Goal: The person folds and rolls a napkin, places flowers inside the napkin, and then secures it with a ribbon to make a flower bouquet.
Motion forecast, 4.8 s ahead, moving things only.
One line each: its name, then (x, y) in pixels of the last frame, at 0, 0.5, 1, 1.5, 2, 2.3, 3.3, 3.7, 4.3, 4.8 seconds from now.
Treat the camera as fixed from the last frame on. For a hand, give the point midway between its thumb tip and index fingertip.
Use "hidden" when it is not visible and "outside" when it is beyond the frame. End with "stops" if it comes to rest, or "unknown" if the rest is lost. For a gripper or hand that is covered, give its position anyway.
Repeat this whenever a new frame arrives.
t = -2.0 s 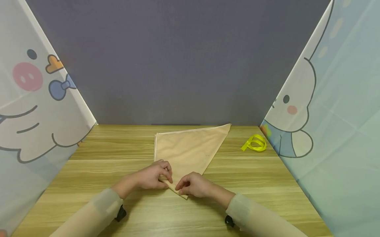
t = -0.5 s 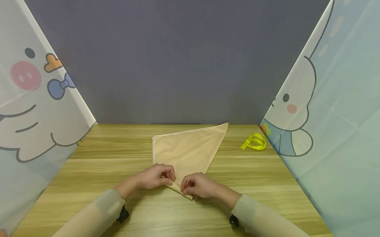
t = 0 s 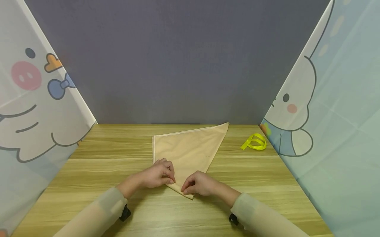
left hand: (172, 188) (170, 186) (169, 184) (169, 193) (173, 200) (174, 198) (177, 189) (176, 193) stops
right hand: (181, 197) (181, 197) (181, 198) (182, 200) (187, 209) (187, 207) (189, 198) (189, 199) (188, 204) (184, 200)

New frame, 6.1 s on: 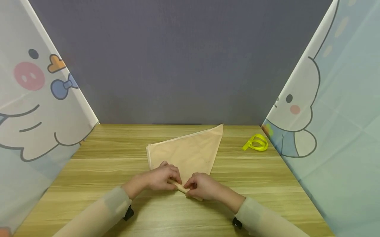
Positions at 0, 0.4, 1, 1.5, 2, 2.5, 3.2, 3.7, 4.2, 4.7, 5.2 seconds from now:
left hand: (177, 192) (178, 195) (179, 189) (178, 192) (180, 193) (182, 198) (184, 191) (183, 190) (185, 195) (192, 199) (192, 197)
right hand: (184, 197) (184, 201) (186, 194) (188, 194) (188, 198) (191, 201) (193, 195) (191, 193) (194, 194) (200, 202) (202, 200)

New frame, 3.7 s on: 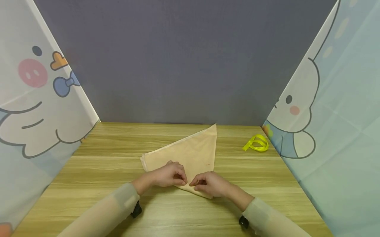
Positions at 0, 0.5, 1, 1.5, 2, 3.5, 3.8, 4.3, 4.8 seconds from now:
left hand: (184, 189) (185, 193) (193, 198) (192, 196) (191, 192) (189, 197) (189, 197) (188, 190) (189, 187)
right hand: (192, 192) (194, 193) (201, 200) (202, 199) (202, 192) (203, 195) (202, 196) (202, 190) (202, 187)

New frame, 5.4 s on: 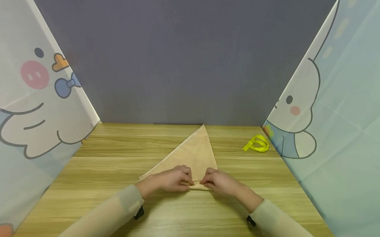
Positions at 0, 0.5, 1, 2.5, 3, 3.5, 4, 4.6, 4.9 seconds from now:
left hand: (191, 193) (191, 189) (190, 183) stops

